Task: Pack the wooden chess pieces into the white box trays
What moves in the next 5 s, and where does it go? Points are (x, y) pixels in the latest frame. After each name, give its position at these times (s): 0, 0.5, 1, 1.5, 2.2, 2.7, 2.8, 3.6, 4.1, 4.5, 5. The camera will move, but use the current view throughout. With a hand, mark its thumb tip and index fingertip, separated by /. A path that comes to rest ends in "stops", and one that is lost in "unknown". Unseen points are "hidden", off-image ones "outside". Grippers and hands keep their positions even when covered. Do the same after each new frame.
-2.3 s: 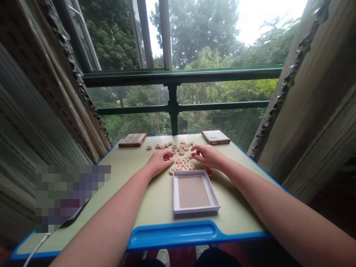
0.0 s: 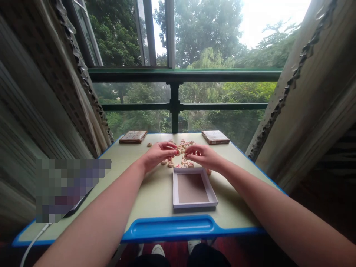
round wooden chess piece with red 帅 character: (178, 152) (179, 162) (179, 156) (179, 178) (180, 175) (176, 173) (177, 174) (177, 176) (176, 175) (176, 175) (172, 175)
left hand: (178, 152)/(177, 149) (179, 162)/(176, 158) (181, 157)/(176, 155) (169, 166)/(170, 167) (169, 167)/(172, 160) (174, 170)/(175, 169) (174, 169)/(175, 169) (174, 171)/(174, 170) (174, 170)/(173, 170) (172, 171)/(173, 171) (171, 169)/(173, 172)
right hand: (187, 156)/(185, 155) (187, 163)/(184, 169) (180, 157)/(178, 156) (182, 177)/(181, 177) (182, 181)/(182, 179) (177, 176)/(178, 175) (178, 176)/(178, 174) (177, 177)/(182, 177) (177, 176)/(174, 170) stops

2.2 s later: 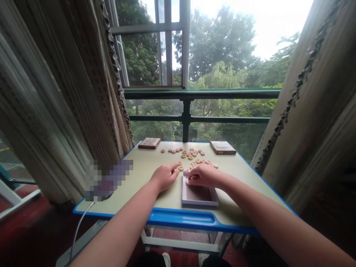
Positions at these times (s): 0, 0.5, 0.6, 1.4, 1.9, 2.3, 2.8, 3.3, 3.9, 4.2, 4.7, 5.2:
left hand: (179, 170)/(181, 165) (183, 173)/(183, 173) (183, 172)/(183, 173) (183, 173)/(182, 174) (183, 173)/(182, 174) (181, 173)/(182, 175) (180, 172)/(181, 175) (177, 161)/(178, 163) (182, 159)/(185, 158) (184, 160)/(185, 162) (182, 158)/(182, 162) (181, 163)/(183, 161)
right hand: (189, 182)/(189, 182) (185, 178)/(186, 177) (186, 178)/(186, 177) (185, 179)/(189, 180) (185, 177)/(183, 173) (185, 179)/(183, 175) (185, 177)/(182, 174) (189, 169)/(188, 167) (189, 171)/(193, 174) (187, 173)/(191, 176) (195, 161)/(195, 163) (197, 165)/(194, 166)

